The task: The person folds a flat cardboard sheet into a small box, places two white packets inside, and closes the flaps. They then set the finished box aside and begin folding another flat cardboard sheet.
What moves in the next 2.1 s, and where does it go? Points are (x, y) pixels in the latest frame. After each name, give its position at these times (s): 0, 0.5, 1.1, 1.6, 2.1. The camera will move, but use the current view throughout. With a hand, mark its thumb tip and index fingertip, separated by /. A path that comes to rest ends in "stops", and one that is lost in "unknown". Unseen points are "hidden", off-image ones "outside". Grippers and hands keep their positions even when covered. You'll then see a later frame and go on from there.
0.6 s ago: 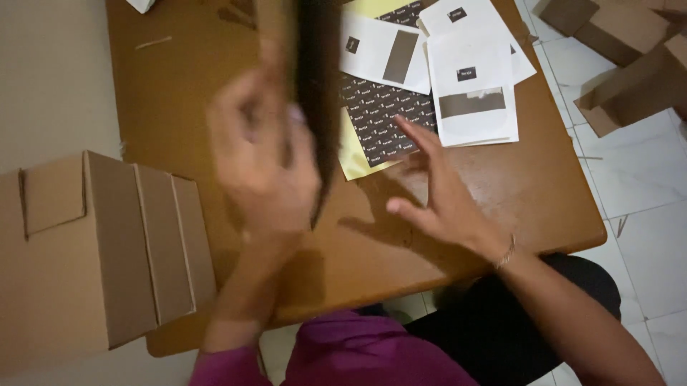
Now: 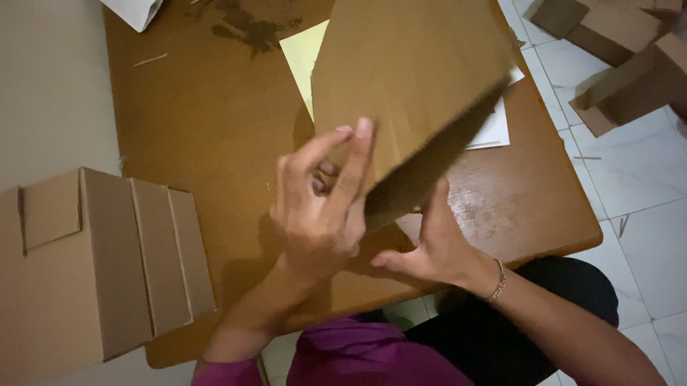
brown cardboard box: (413, 102) (386, 126) (423, 176) (392, 192) (391, 201)
left hand: (350, 157)/(363, 128) (293, 139)/(283, 98) (285, 176)/(250, 94) (318, 183)/(304, 118) (370, 300)/(378, 235)
right hand: (373, 255)/(398, 183) (472, 145)/(480, 125) (555, 131)/(567, 57) (482, 141)/(487, 85) (485, 137)/(480, 83)

